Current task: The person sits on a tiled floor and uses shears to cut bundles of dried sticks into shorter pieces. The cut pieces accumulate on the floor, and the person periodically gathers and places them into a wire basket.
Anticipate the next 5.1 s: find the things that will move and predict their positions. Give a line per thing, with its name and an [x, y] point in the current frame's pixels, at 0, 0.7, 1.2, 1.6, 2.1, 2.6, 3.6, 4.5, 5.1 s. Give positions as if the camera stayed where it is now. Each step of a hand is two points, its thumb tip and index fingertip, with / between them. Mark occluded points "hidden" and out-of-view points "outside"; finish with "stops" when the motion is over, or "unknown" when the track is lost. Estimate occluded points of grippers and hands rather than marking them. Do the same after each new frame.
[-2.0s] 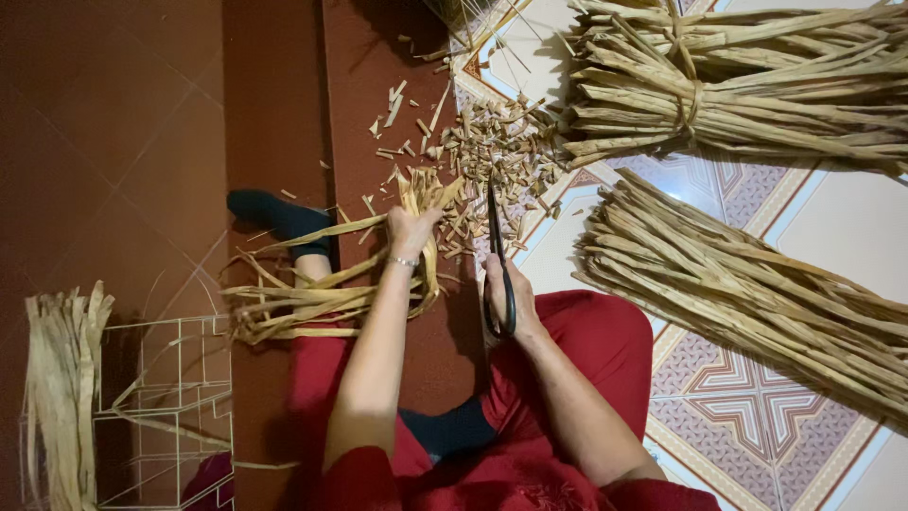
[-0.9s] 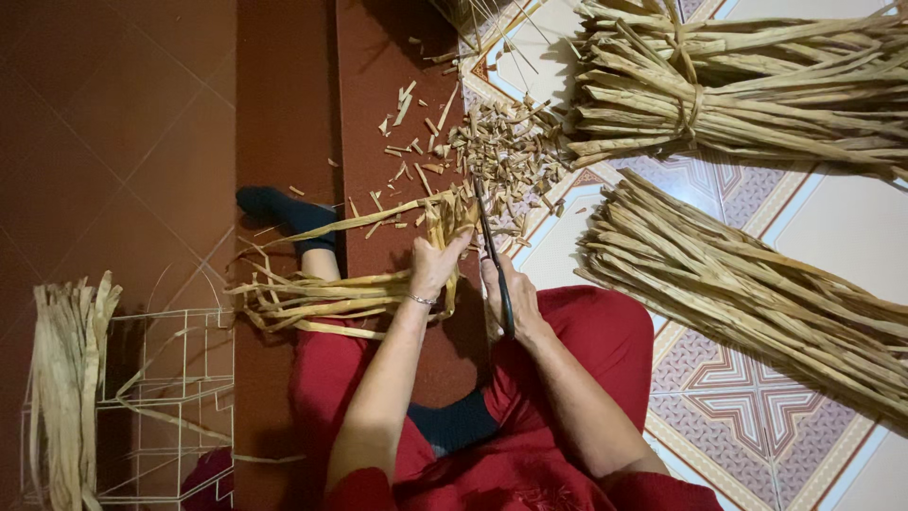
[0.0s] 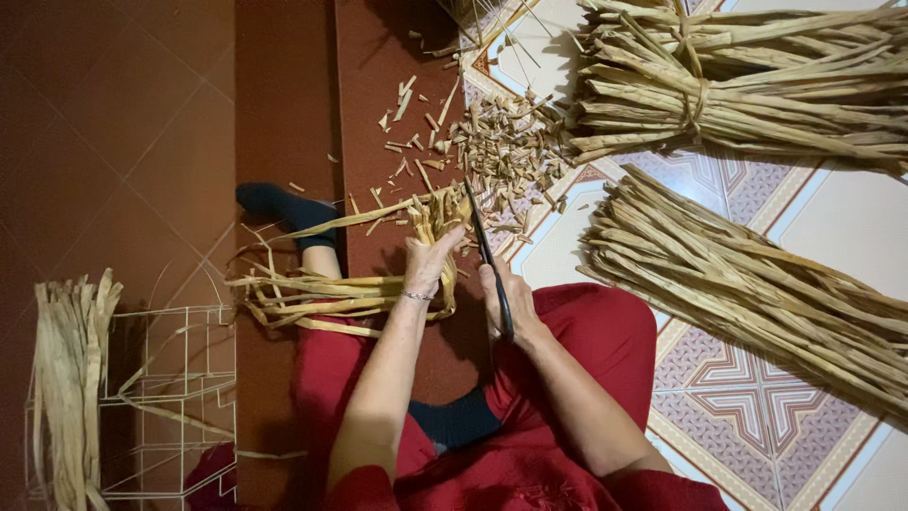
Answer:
black-handled shears: [488, 260] [508, 252] [495, 253] [492, 260] [493, 254] [496, 255] [454, 286] [382, 277] [382, 277]
small bunch of dried stalks: [402, 287] [378, 276] [382, 282] [401, 284] [406, 290] [413, 296] [388, 270] [411, 304] [415, 307]
left hand: [460, 229]/[456, 222] [420, 213]/[417, 208] [436, 208]/[427, 215] [458, 221]/[450, 208] [457, 220]/[451, 212] [474, 228]/[472, 220] [476, 235]/[461, 231] [382, 282]/[396, 275] [350, 252]/[348, 251]
right hand: [486, 268]/[487, 266] [509, 251]/[492, 265] [494, 259]/[492, 266] [489, 270]/[490, 252] [490, 269]/[488, 253] [494, 266]/[490, 255] [458, 303]/[466, 248] [449, 308]/[457, 291] [477, 362]/[485, 354]

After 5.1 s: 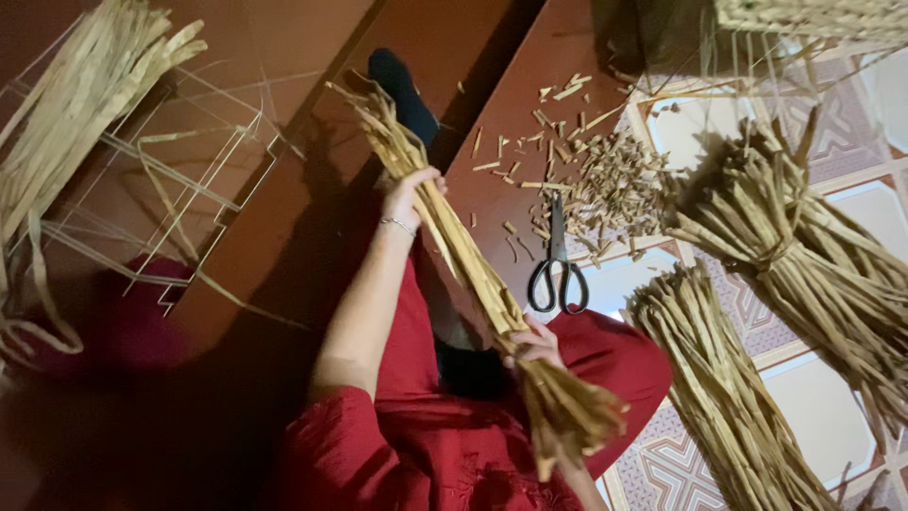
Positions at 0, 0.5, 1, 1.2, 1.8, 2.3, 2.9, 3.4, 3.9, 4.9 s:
black-handled shears: [558, 254] [558, 254] [589, 297] [569, 285] [575, 288] [569, 329] [577, 324] [602, 328] [583, 352] [590, 329]
small bunch of dried stalks: [468, 267] [454, 201] [278, 170] [453, 187] [436, 255] [429, 254] [436, 260] [455, 274] [450, 269] [434, 250]
left hand: [430, 170]/[426, 168] [433, 79]/[446, 90] outside [481, 210]/[484, 178] [467, 253]/[456, 264] [467, 257]/[450, 258] [471, 260]/[467, 266] [484, 287]/[471, 290] [477, 266]/[473, 265] [447, 243]/[446, 261]
right hand: [504, 353]/[521, 353] [473, 356]/[469, 340] [545, 312]/[554, 294] [554, 298]/[567, 287] [570, 286]/[579, 279] [560, 345]/[537, 308] [554, 328]/[537, 318] [567, 328]/[578, 303] [538, 350]/[568, 315] [582, 334]/[538, 316]

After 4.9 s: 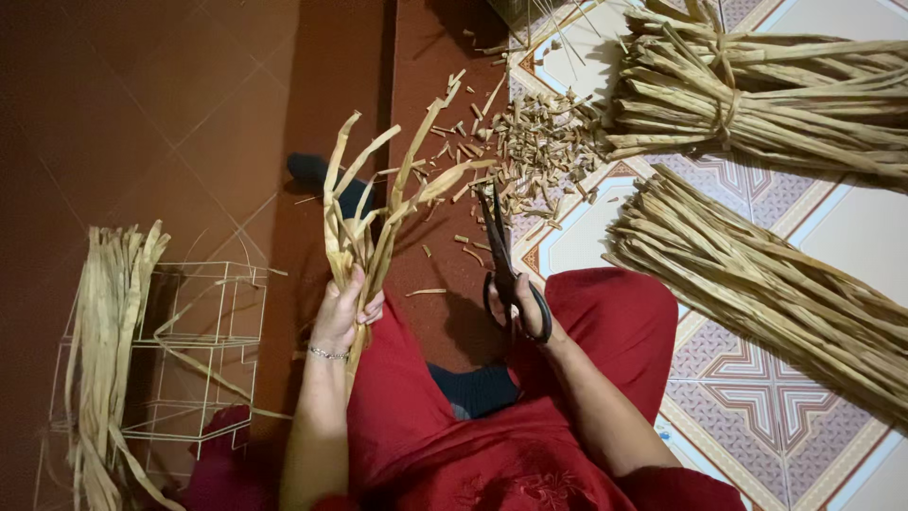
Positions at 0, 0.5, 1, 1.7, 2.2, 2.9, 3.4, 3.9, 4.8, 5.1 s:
black-handled shears: [504, 267] [519, 259] [485, 284] [488, 276] [507, 270] [475, 289] [508, 271] [495, 298] [498, 293] [461, 304]
small bunch of dried stalks: [355, 277] [357, 290] [347, 291] [342, 304] [341, 304] [357, 311] [368, 310] [359, 300] [365, 302] [378, 301]
left hand: [359, 266]/[373, 280] [357, 279]/[382, 293] [336, 282]/[364, 288] [330, 301]/[361, 308] [333, 302]/[362, 310] [354, 312]/[379, 305] [386, 301]/[389, 311] [389, 281]/[382, 290] [392, 282]/[388, 292] [407, 285]/[407, 284]
right hand: [524, 275]/[491, 282] [535, 259]/[501, 258] [501, 290]/[474, 299] [495, 273]/[479, 280] [525, 276]/[490, 268] [487, 304]/[473, 294] [514, 277]/[496, 281] [492, 323]/[498, 285] [491, 311]/[493, 281] [463, 339]/[469, 293]

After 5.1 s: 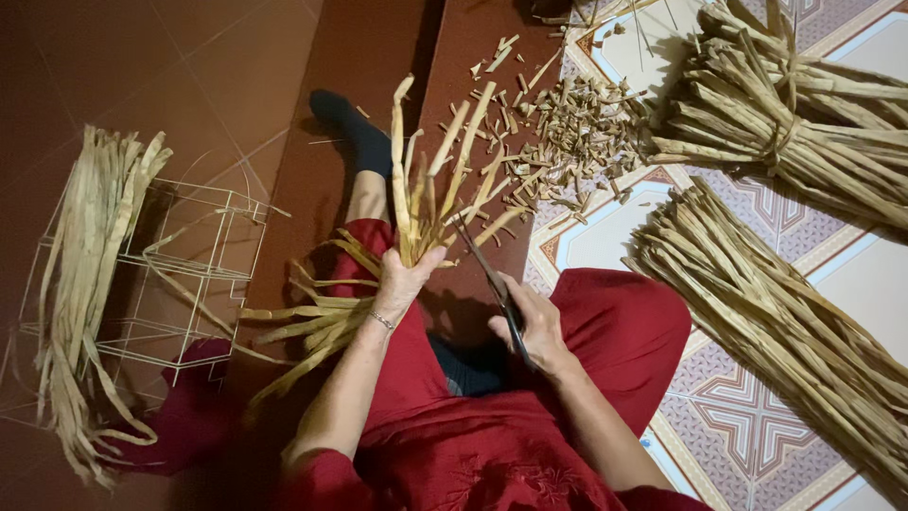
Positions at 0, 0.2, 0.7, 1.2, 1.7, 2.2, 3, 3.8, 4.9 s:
black-handled shears: [495, 284] [490, 285] [488, 287] [494, 284] [511, 286] [503, 284] [520, 273] [544, 245] [540, 244]
small bunch of dried stalks: [406, 263] [409, 265] [404, 263] [400, 267] [405, 273] [413, 275] [424, 282] [437, 281] [463, 290]
left hand: [438, 252]/[437, 250] [443, 256]/[439, 256] [427, 243]/[431, 257] [418, 247]/[422, 261] [420, 250]/[417, 273] [429, 253]/[434, 271] [445, 265]/[442, 280] [469, 272]/[444, 244] [425, 304]/[450, 270]
right hand: [491, 320]/[505, 274] [484, 314]/[495, 272] [491, 310]/[487, 288] [505, 301]/[482, 292] [533, 292]/[489, 284] [527, 297]/[484, 284] [519, 290]/[517, 274] [541, 245]/[566, 231] [560, 245]/[544, 254]

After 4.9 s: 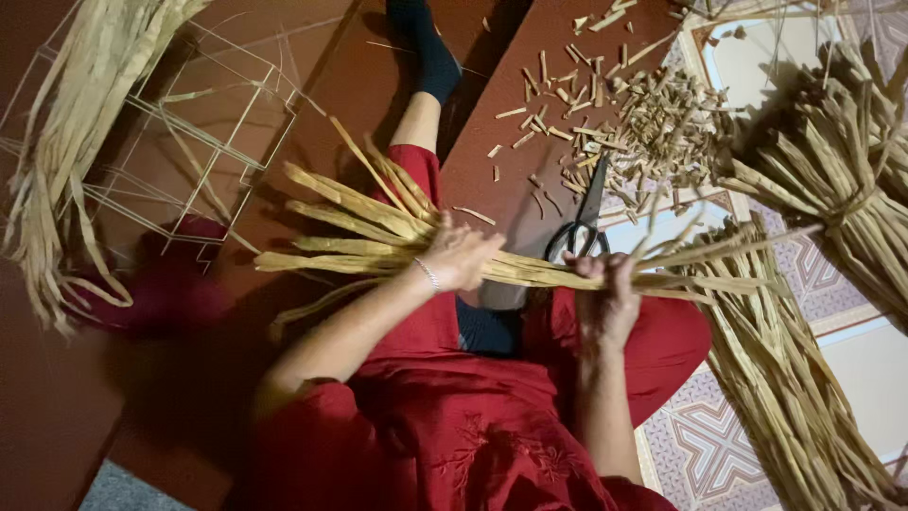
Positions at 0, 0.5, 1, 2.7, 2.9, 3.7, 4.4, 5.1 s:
small bunch of dried stalks: [511, 267] [570, 305] [785, 437] hidden hidden hidden hidden hidden
large bunch of pale dried stalks: [74, 106] [74, 106] [74, 106] [74, 106] [74, 106] [74, 106] [74, 106] [32, 175]
single bent dried stalk: [182, 145] [182, 145] [182, 145] [182, 145] [180, 113] hidden hidden hidden
left hand: [464, 266]/[500, 241] [434, 271]/[469, 233] [668, 282]/[698, 282] [280, 132]/[273, 120] [233, 144]/[223, 132] unknown
right hand: [634, 261]/[612, 264] [785, 368]/[753, 375] outside [647, 311]/[676, 297] [565, 279]/[579, 255] [532, 277]/[547, 245] [548, 286]/[558, 255] [559, 289]/[570, 254]

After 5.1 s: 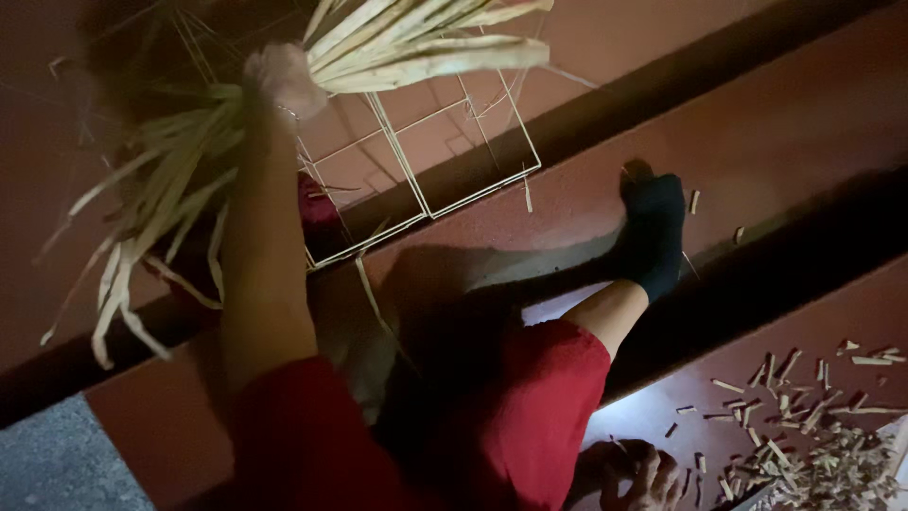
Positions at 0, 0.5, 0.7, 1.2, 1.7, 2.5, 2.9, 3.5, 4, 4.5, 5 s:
large bunch of pale dried stalks: [284, 85] [455, 310] [539, 403] [599, 435] [588, 443] [603, 448] [610, 470] [610, 462] outside outside outside
single bent dried stalk: hidden [162, 46] [162, 46] hidden hidden hidden [204, 89] [187, 18] outside outside [851, 427]
single thin dried stalk: [376, 305] [376, 305] [376, 305] [376, 305] [369, 235] hidden hidden hidden hidden hidden hidden
left hand: [335, 96]/[297, 52] [468, 277]/[464, 259] [506, 351]/[505, 329] [494, 293]/[493, 287] [384, 242]/[378, 244] [342, 176]/[331, 168] [223, 111]/[212, 97] [235, 32]/[243, 13] [748, 153]/[800, 154] [828, 350]/[850, 364] [645, 277]/[651, 261]
right hand: [613, 466]/[650, 446] [584, 426]/[575, 372] [606, 436]/[572, 363] [607, 425]/[604, 406] [595, 438]/[599, 400] [610, 436]/[604, 400] [606, 439]/[599, 411] [612, 446]/[601, 420] outside/[649, 491] outside outside/[705, 510]

